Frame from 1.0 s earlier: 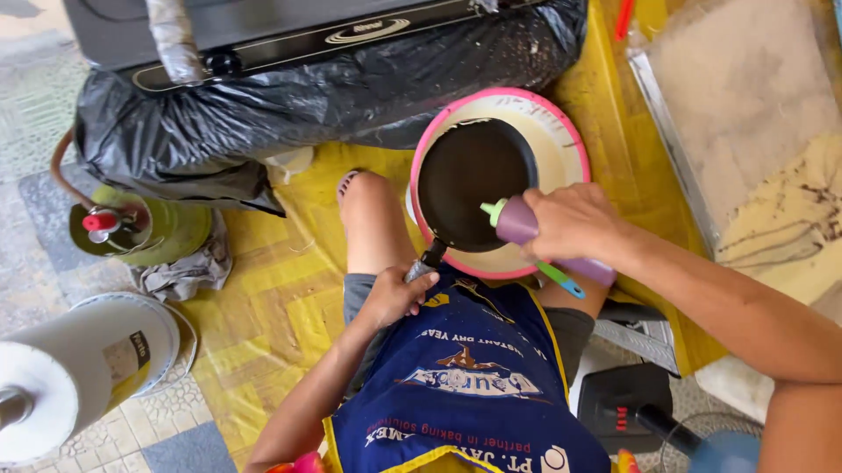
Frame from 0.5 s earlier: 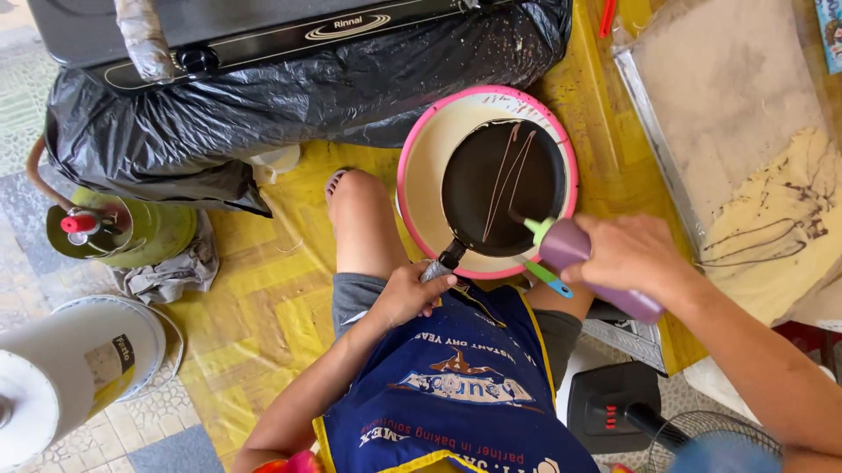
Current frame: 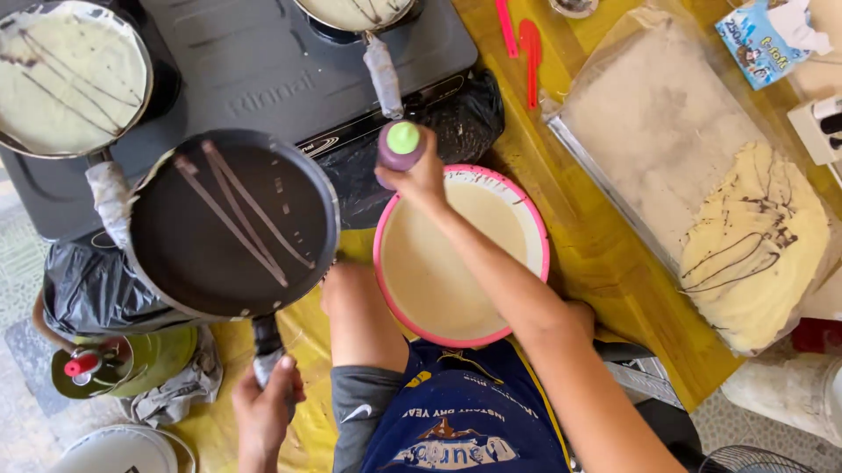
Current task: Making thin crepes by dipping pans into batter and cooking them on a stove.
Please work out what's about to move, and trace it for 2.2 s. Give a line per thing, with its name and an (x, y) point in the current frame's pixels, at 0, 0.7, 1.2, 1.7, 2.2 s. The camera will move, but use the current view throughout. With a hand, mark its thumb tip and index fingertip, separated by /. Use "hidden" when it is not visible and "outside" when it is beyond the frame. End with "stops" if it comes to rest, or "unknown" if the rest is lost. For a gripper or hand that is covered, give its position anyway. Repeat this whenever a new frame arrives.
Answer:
black crepe pan with wrapped handle: (234, 226) (424, 264) (448, 233) (459, 224) (452, 223)
purple squeeze bottle with green nozzle: (401, 147) (383, 145) stops
ladle with green handle: (514, 320) (520, 305) (573, 284) (534, 260) (552, 247)
left hand: (291, 358)/(294, 370) (395, 355)/(384, 378) (401, 310)/(373, 310) (419, 290)/(407, 308) (429, 320)/(437, 334)
right hand: (381, 168)/(419, 125) (542, 318)/(543, 325) (631, 321)/(639, 313) (602, 329)/(601, 300) (626, 321)/(623, 295)

